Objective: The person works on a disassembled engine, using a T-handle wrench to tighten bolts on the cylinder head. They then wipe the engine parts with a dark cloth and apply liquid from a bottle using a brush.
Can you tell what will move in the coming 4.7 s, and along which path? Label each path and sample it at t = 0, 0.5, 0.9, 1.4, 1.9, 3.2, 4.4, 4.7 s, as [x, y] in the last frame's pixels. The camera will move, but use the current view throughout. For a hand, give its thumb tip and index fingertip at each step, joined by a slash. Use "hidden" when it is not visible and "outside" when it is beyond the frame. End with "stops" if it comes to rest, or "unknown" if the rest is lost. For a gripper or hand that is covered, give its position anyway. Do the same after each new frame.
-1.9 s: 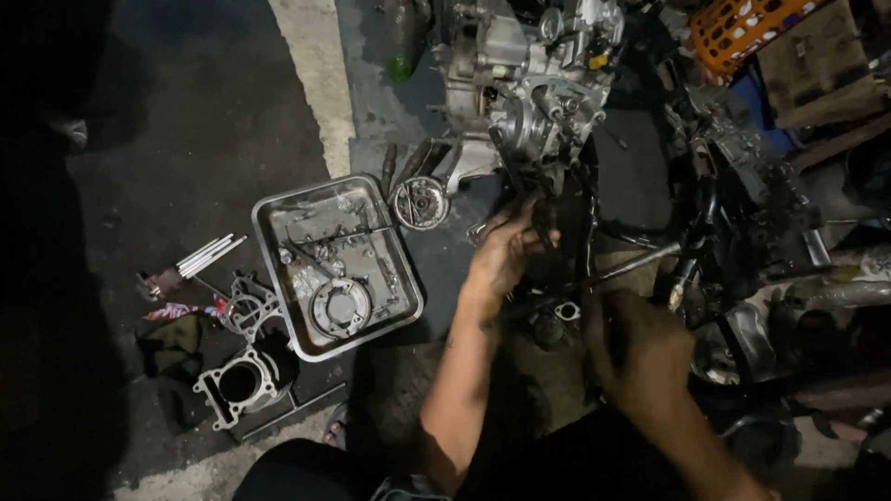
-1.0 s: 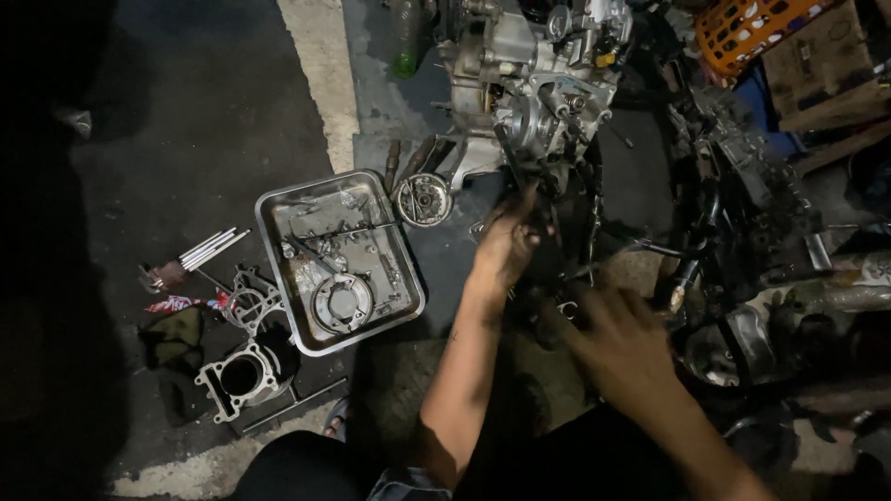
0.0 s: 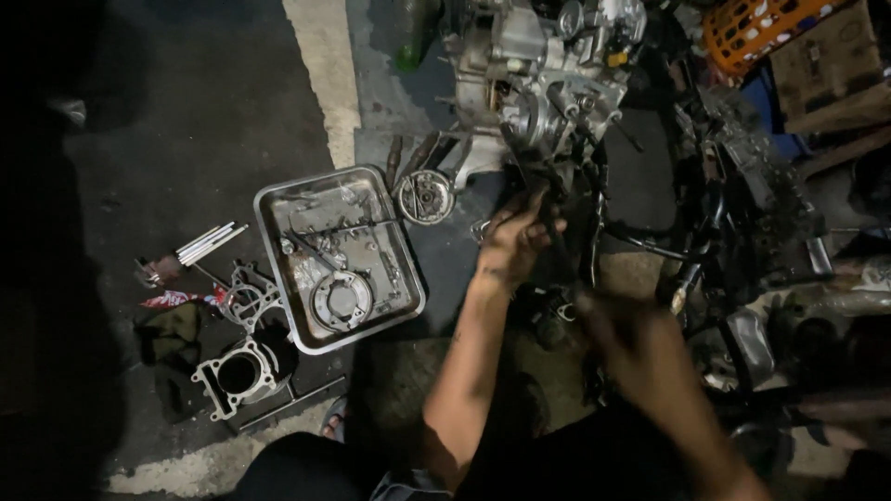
left hand: [522, 224]/[539, 191] [528, 198]/[541, 187] [526, 207]/[537, 188] [521, 198]/[532, 189] [521, 197]/[529, 197] [517, 205]/[531, 188] [520, 199]/[534, 184] [523, 197]/[534, 184]
right hand: [587, 308]/[602, 343] [570, 300]/[588, 292] [597, 313]/[604, 296] [568, 309]/[564, 277] [573, 318]/[568, 304] [565, 328]/[543, 302] [544, 299]/[537, 279] [534, 304]/[532, 281]

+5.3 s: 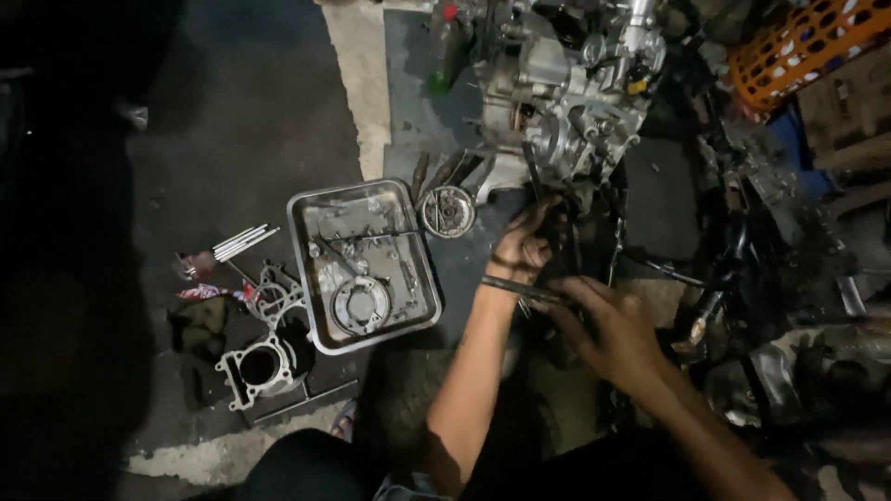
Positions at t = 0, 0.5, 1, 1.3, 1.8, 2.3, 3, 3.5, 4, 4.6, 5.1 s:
T-handle socket wrench: [578, 257] [578, 257] [580, 259] [574, 253] [576, 251] [573, 254] [569, 246] [568, 250] [570, 242] [574, 237] [571, 234]
left hand: [541, 210]/[552, 199] [546, 209]/[558, 196] [554, 194]/[563, 179] [550, 205]/[563, 193] [539, 212]/[555, 197] [543, 211]/[559, 197] [536, 212]/[546, 194] [543, 224]/[556, 210] [558, 166]/[577, 162] [566, 144]/[583, 143] [567, 143]/[586, 138]
right hand: [553, 309]/[549, 290] [561, 303]/[563, 290] [560, 308]/[557, 296] [571, 285]/[562, 290] [566, 313]/[589, 297] [562, 304]/[573, 317] [579, 327]/[552, 280] [590, 334]/[572, 303] [608, 312]/[587, 277] [629, 257]/[627, 262] [621, 256]/[631, 242]

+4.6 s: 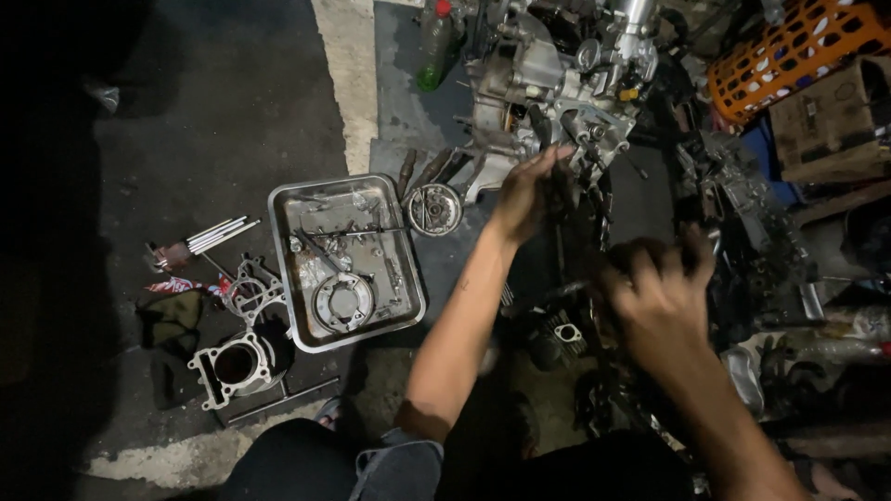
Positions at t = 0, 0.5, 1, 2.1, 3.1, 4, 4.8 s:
T-handle socket wrench: [562, 244] [560, 242] [559, 247] [561, 262] [463, 284] [480, 271] [467, 270]
left hand: [554, 149]/[571, 148] [556, 149]/[574, 144] [558, 157]/[569, 154] [555, 186]/[564, 164] [463, 244]/[453, 248] [447, 266]/[447, 267] [448, 282]/[443, 282]
right hand: [617, 267]/[615, 271] [609, 267]/[619, 252] [630, 279]/[623, 260] [615, 304]/[626, 277] [478, 338]/[475, 313] [472, 314]/[470, 311] [465, 317]/[472, 319]

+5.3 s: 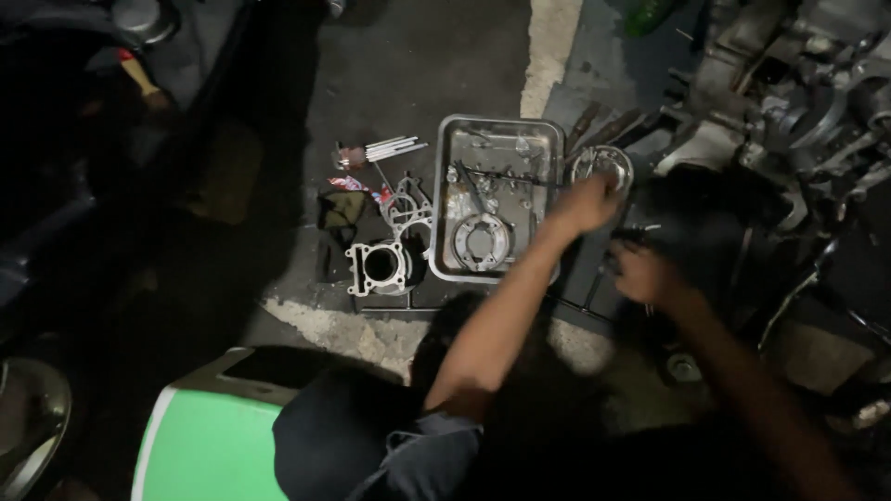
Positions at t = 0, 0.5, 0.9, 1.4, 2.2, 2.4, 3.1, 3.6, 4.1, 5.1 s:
left hand: [617, 196]/[612, 190] [452, 73]/[435, 65] [453, 199]/[441, 192] [570, 76]/[562, 58] [537, 180]/[528, 170] [545, 194]/[534, 180] [695, 159]/[685, 147] [660, 205]/[642, 199] [746, 311]/[750, 304] [669, 280]/[678, 277]
right hand: [616, 277]/[610, 249] [530, 202]/[538, 192] [483, 273]/[485, 261] [555, 281]/[563, 284] [562, 276]/[568, 287] [596, 253]/[594, 253] outside/[884, 199] outside [869, 446]/[876, 419] outside

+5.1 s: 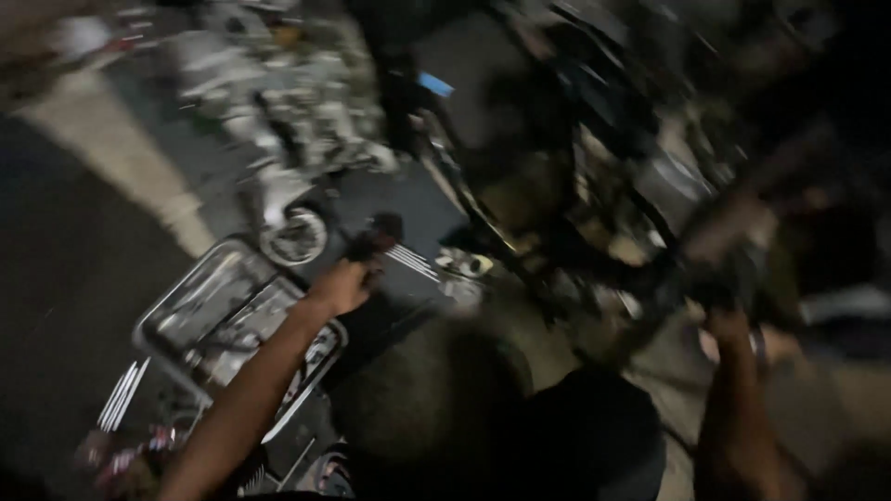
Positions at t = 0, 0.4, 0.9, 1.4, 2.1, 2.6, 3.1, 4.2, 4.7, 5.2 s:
dark grey and olive cloth: hidden hidden hidden hidden [355, 289] [317, 283] [326, 253] [280, 266] stops
left hand: [368, 286]/[375, 274] [359, 302]/[353, 298] [382, 297]/[373, 296] [416, 299]/[421, 259] [321, 275]/[318, 283] [282, 262]/[294, 272] [266, 284]/[278, 251] [270, 245]/[277, 218] [255, 242]/[267, 217] [274, 232]/[283, 216]
right hand: [709, 304]/[720, 291] [713, 327]/[718, 306] unknown

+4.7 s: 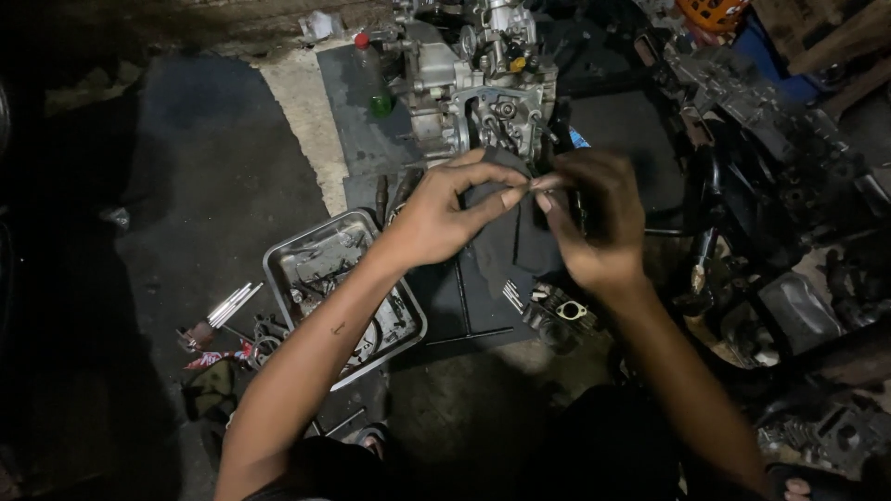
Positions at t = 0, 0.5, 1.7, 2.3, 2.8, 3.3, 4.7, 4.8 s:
dark grey and olive cloth: [518, 223] [516, 223] [505, 232] [546, 242] [533, 232] [548, 242] [531, 238] [531, 230]
left hand: [512, 196]/[523, 181] [518, 195]/[531, 186] [510, 187]/[508, 203] [515, 293]/[517, 248] [463, 191]/[462, 197] [485, 255]/[460, 176] [467, 203]/[472, 205] [472, 204]/[474, 210]
right hand: [543, 198]/[561, 168] [545, 193]/[556, 179] [518, 230]/[524, 181] [585, 185]/[592, 173] [581, 197]/[604, 180] [626, 266]/[627, 214] [626, 247]/[637, 225] [621, 244]/[630, 223]

